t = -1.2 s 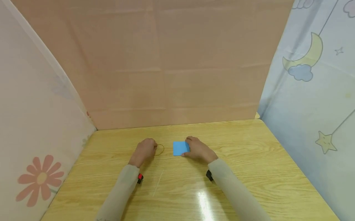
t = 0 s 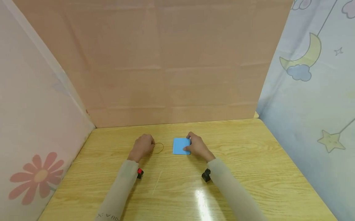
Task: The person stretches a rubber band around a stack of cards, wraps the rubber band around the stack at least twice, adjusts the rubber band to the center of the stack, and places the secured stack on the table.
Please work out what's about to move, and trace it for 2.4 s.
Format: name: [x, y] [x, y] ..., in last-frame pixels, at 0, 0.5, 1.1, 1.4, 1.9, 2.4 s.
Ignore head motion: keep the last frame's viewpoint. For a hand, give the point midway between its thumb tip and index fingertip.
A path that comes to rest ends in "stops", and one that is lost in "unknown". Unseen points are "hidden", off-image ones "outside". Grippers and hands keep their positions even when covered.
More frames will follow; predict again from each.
stack of blue cards: [181, 146] [181, 146] [182, 145] [185, 146] [190, 149] [190, 151]
thin tan rubber band: [158, 148] [158, 148] [161, 151] [167, 149] [173, 146] [179, 140]
left hand: [156, 148] [157, 148] [160, 147] [165, 146] [175, 143] [178, 138]
right hand: [187, 145] [190, 143] [192, 143] [196, 144] [201, 148] [200, 150]

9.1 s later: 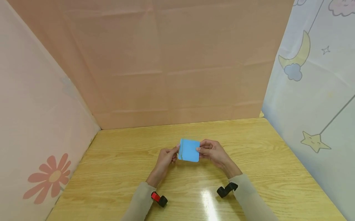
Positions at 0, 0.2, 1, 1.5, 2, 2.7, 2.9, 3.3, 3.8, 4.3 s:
stack of blue cards: [189, 150] [189, 153] [189, 157] [189, 158] [189, 156] [191, 150] stops
thin tan rubber band: [182, 149] [181, 152] [182, 157] [183, 158] [183, 157] [185, 149] stops

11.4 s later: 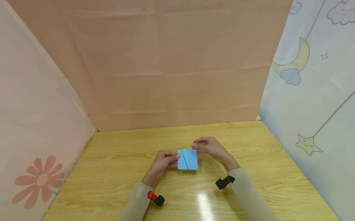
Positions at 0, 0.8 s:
right hand: [196, 146] [185, 151]

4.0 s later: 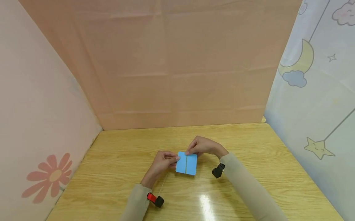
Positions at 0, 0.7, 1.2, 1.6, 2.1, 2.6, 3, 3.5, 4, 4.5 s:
stack of blue cards: [186, 163] [184, 166] [184, 164] [183, 163] [184, 163] [185, 162] [187, 158] [187, 153] stops
thin tan rubber band: [186, 164] [184, 167] [184, 164] [183, 163] [184, 163] [186, 162] [187, 158] [187, 153] stops
left hand: [182, 159] [179, 163] [179, 162] [177, 161] [178, 162] [180, 161] [182, 157] [182, 151] stops
right hand: [189, 156] [188, 159] [189, 158] [193, 162] [196, 164] [197, 163] [197, 159] [197, 154] stops

